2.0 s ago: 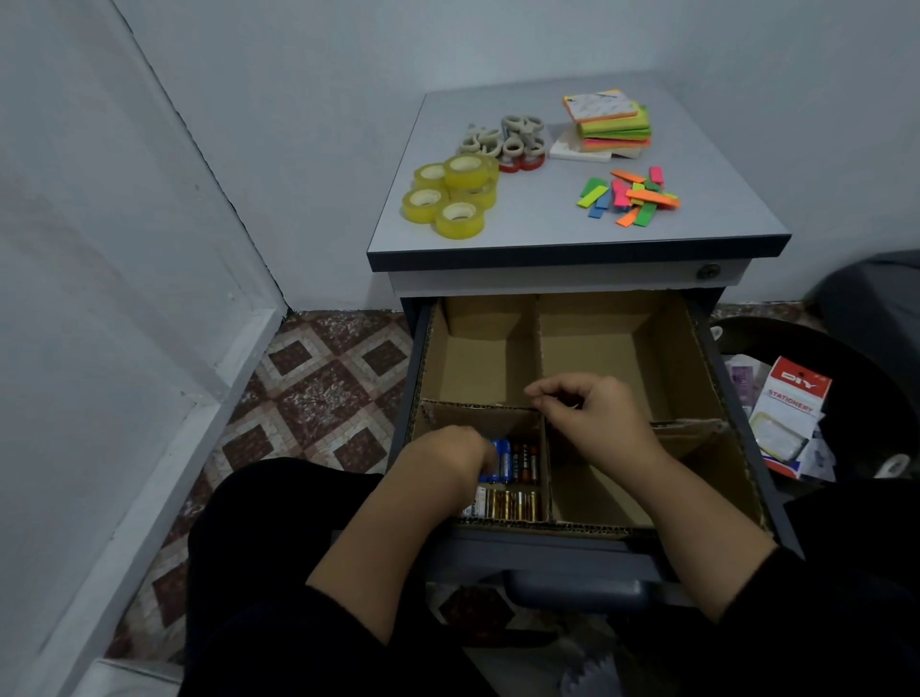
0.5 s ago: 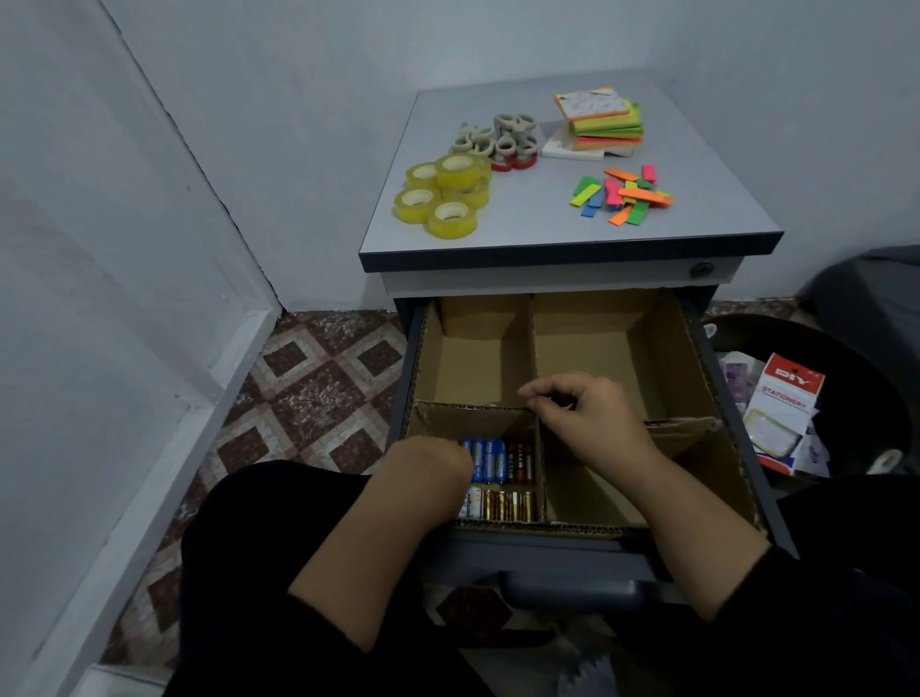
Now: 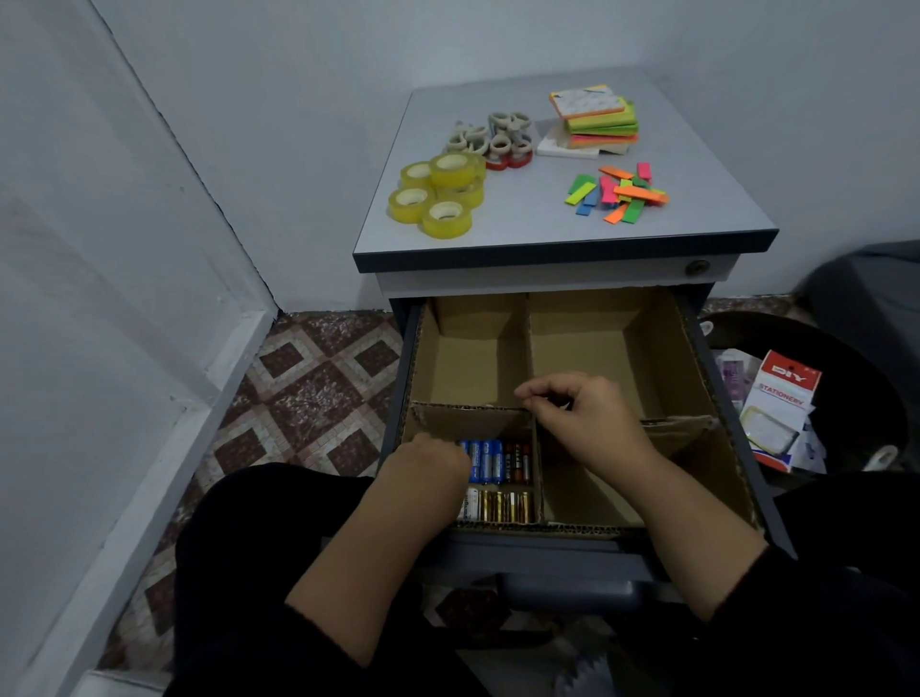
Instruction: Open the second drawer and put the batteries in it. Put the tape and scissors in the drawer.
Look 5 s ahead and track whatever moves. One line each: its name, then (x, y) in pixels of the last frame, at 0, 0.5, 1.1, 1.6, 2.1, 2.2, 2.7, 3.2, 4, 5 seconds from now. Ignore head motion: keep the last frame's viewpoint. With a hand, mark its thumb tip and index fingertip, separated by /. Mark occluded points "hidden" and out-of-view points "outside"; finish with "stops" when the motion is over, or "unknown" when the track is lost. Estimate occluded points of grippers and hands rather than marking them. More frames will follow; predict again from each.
yellowish clear tape roll: (453, 168) (453, 168) (453, 168) (453, 168) (453, 168) (459, 162) (460, 152) (454, 349) stops
yellowish clear tape roll: (446, 217) (446, 217) (446, 217) (446, 217) (446, 217) (452, 219) (452, 223) (510, 346) (493, 350) (492, 337)
left hand: (439, 467)/(445, 455) (442, 469)/(455, 456) (446, 476)/(460, 445) (466, 479)/(477, 455) (422, 162)/(434, 147) (428, 158)/(437, 143) (443, 142)/(446, 145) (449, 372)/(454, 361) (441, 361)/(446, 357) (461, 340)/(463, 355)
right hand: (522, 399)/(511, 391) (522, 398)/(511, 391) (512, 417)/(496, 405) (514, 409)/(500, 406) (472, 217)/(463, 189) (455, 223)/(449, 193) (458, 238)/(455, 221) (520, 387)/(512, 360) (510, 356)/(510, 355) (499, 358)/(497, 337)

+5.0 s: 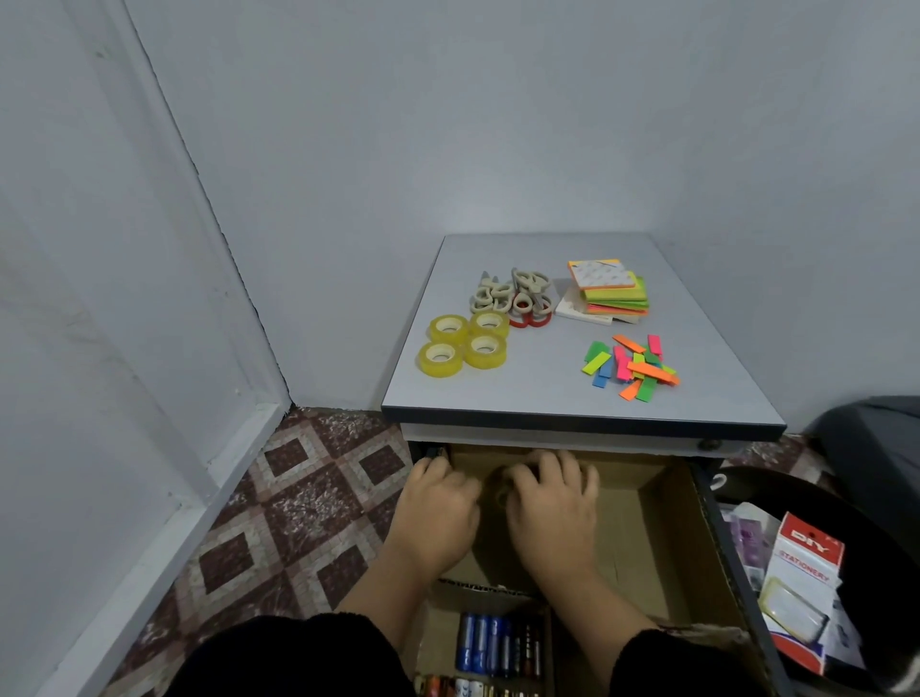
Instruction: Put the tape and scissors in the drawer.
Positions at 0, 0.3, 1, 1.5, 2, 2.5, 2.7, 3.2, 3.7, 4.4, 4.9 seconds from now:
yellowish clear tape roll: (440, 358) (440, 358) (455, 380) (467, 509) (467, 538) stops
yellowish clear tape roll: (484, 351) (484, 351) (493, 381) (506, 515) (504, 538) stops
yellowish clear tape roll: (448, 329) (448, 329) (448, 329) (448, 329) (448, 329) (448, 329) (448, 329) (447, 328) (455, 371) (467, 555) (467, 566)
yellowish clear tape roll: (489, 323) (489, 323) (489, 323) (489, 323) (489, 323) (489, 323) (489, 323) (487, 324) (491, 367) (506, 559) (507, 571)
left hand: (475, 497)/(475, 508) (450, 408)/(455, 392) (459, 377)/(450, 372) (474, 515)/(469, 512) (460, 525)/(452, 535) (463, 523)/(460, 530) (471, 475)/(471, 470) (455, 352)/(441, 320) (462, 381)/(449, 372) (467, 556)/(471, 532) (450, 546)/(488, 540)
right hand: (511, 515)/(510, 493) (523, 408)/(522, 385) (487, 386)/(500, 369) (504, 539)/(506, 519) (520, 526)/(522, 525) (514, 536)/(517, 527) (502, 492)/(508, 473) (486, 350)/(492, 312) (484, 378)/(497, 364) (502, 555)/(492, 512) (510, 555)/(485, 537)

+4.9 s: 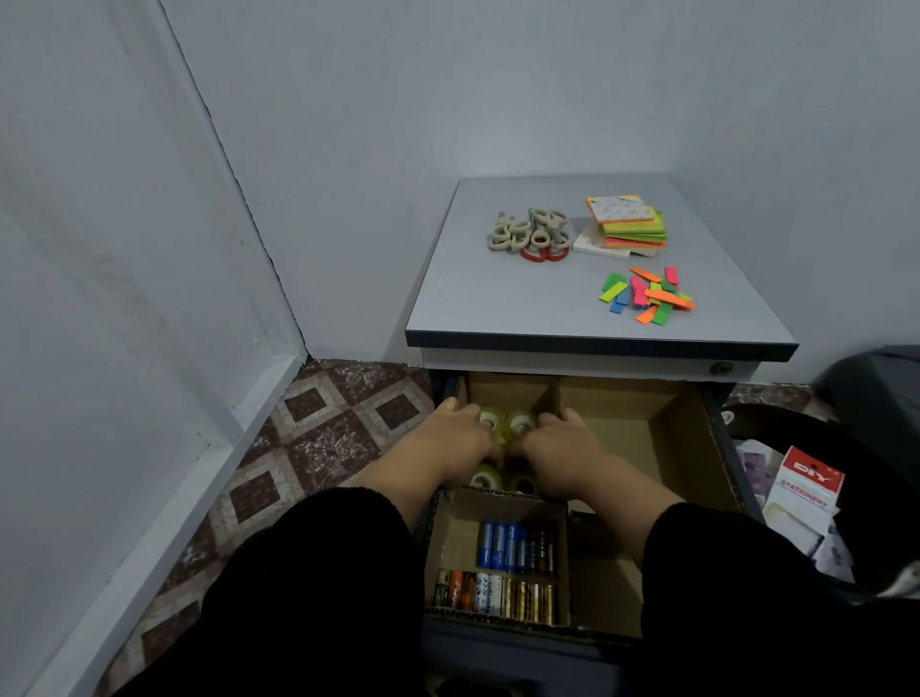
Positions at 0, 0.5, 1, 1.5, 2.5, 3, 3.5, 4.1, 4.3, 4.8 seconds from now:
white-handled scissors: (512, 230) (512, 230) (512, 230) (512, 230) (499, 227) (499, 269) (499, 274) (504, 266) (523, 281) (576, 447)
white-handled scissors: (548, 221) (548, 221) (548, 221) (548, 221) (531, 222) (534, 262) (540, 262) (549, 251) (573, 263) (644, 408)
left hand: (470, 462)/(505, 459) (470, 457)/(496, 455) (481, 341)/(486, 336) (487, 265)/(484, 246) (499, 243)/(513, 235) (499, 286)/(511, 270) (461, 277)/(465, 281) (474, 269)/(483, 281) (495, 277)/(501, 293) (554, 432)/(565, 442)
right hand: (527, 470)/(503, 456) (529, 471)/(510, 457) (529, 380)/(527, 366) (508, 275)/(532, 241) (520, 249)/(526, 236) (520, 293)/(522, 266) (551, 265)/(564, 277) (561, 259)/(565, 287) (582, 272)/(583, 283) (645, 430)/(645, 416)

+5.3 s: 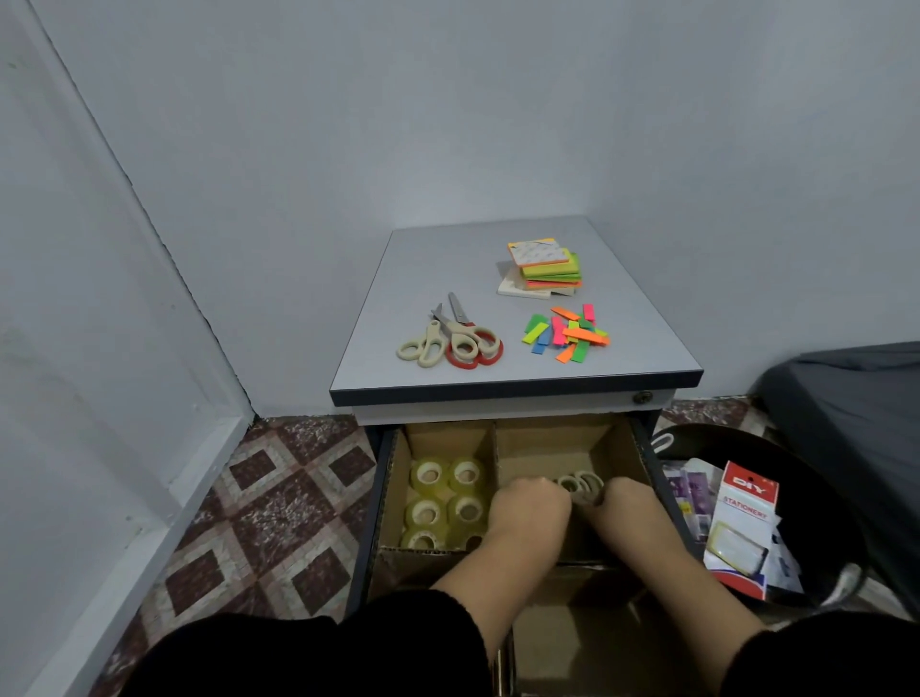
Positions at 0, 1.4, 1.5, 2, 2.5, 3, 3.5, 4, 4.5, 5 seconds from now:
white-handled scissors: (586, 492) (548, 522) stops
white-handled scissors: (428, 343) (428, 343) (428, 343) (428, 343) (434, 340) (429, 342) (481, 440) (490, 489) (487, 488) (536, 499)
white-handled scissors: (464, 339) (464, 339) (464, 339) (464, 339) (460, 335) (455, 334) (556, 407) (584, 510) (575, 538) (575, 538)
left hand: (529, 522)/(535, 514) (451, 472)/(459, 485) (451, 473)/(459, 485) (453, 460)/(460, 466) (393, 330)/(404, 322) (392, 346)/(397, 353) (455, 440)/(465, 446) (460, 496)/(470, 498) (461, 494)/(469, 495) (505, 484)/(512, 488)
right hand: (585, 499)/(591, 515) (565, 536)/(567, 530) (566, 537)/(568, 532) (563, 502)/(564, 514) (451, 344)/(482, 317) (451, 346)/(476, 334) (551, 449)/(559, 394) (576, 533)/(595, 535) (593, 529)/(593, 523) (622, 451)/(614, 446)

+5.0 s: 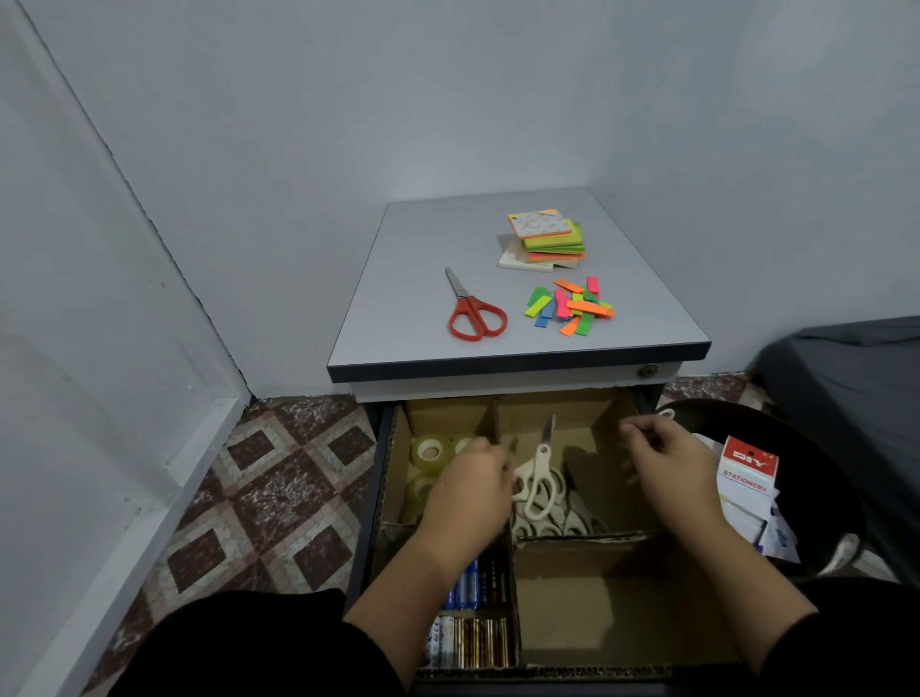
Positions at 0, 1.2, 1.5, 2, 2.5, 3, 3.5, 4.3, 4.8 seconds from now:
white-handled scissors: (540, 473) (559, 484) (590, 477) (590, 476) (597, 483) (605, 490) stops
red-handled scissors: (469, 308) (469, 308) (469, 308) (469, 308) (469, 308) (471, 307) (491, 349) (580, 488) (583, 494)
left hand: (509, 459)/(515, 462) (464, 440)/(477, 418) (467, 442)/(479, 421) (467, 441)/(480, 421) (469, 416)/(473, 408) (458, 309)/(449, 317) (461, 361)/(470, 375) (556, 486)/(554, 498) (554, 492)/(554, 500)
right hand: (627, 425)/(618, 420) (579, 498)/(590, 496) (607, 486)/(602, 486) (609, 484)/(597, 478) (578, 455)/(581, 458) (539, 357)/(536, 345) (590, 389)/(579, 372) (622, 415)/(609, 403) (622, 416)/(608, 406)

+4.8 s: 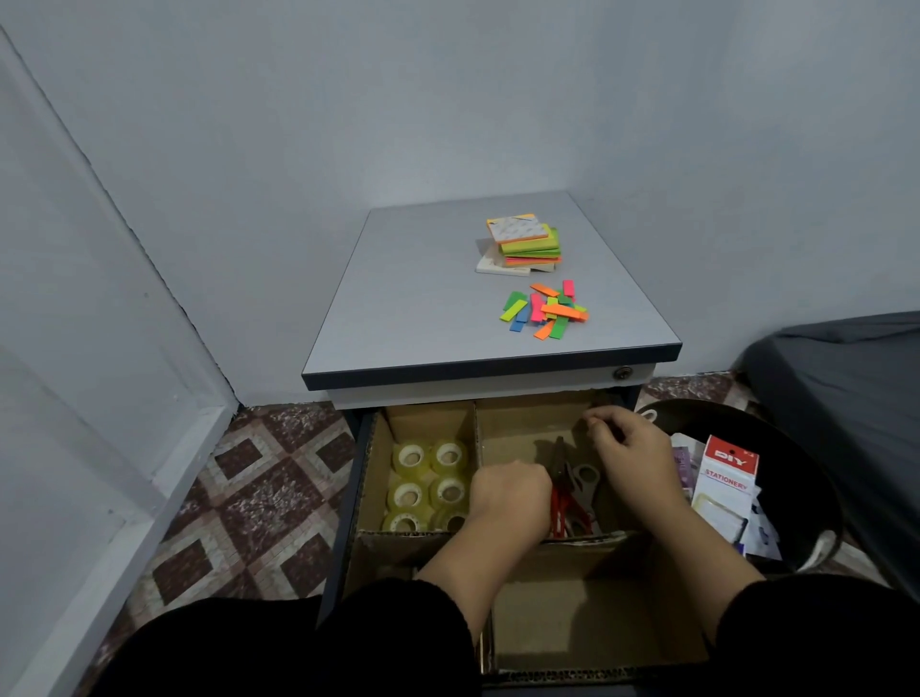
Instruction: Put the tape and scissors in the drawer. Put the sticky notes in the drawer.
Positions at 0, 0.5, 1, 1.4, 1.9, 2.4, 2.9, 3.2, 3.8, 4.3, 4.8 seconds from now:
pink sticky note pad with printed backing: (516, 227) (516, 227) (516, 227) (516, 227) (516, 227) (492, 234) (420, 277) (409, 258) (381, 251) (371, 251) (438, 376)
yellow sticky note pad: (532, 243) (532, 243) (532, 243) (532, 243) (532, 243) (508, 252) (444, 299) (444, 287) (438, 284) (447, 265) (559, 391)
stack of multicolored sticky note pads: (525, 259) (525, 259) (525, 259) (525, 259) (525, 259) (505, 264) (436, 308) (427, 305) stops
left hand: (531, 496)/(531, 504) (530, 496)/(529, 498) (530, 425)/(530, 430) (394, 310)/(396, 310) (379, 299)/(391, 302) (379, 299)/(391, 301) (384, 285)/(394, 245) (374, 265)/(389, 263) (358, 259)/(366, 267) (339, 262)/(344, 257) (412, 386)/(399, 359)
right hand: (597, 418)/(584, 408) (598, 419)/(585, 410) (584, 429)/(572, 417) (546, 280)/(529, 277) (538, 218)/(571, 215) (496, 234)/(515, 246) (427, 271)/(446, 266) (458, 247)/(475, 268) (426, 282)/(473, 273) (454, 245)/(465, 235) (564, 356)/(549, 346)

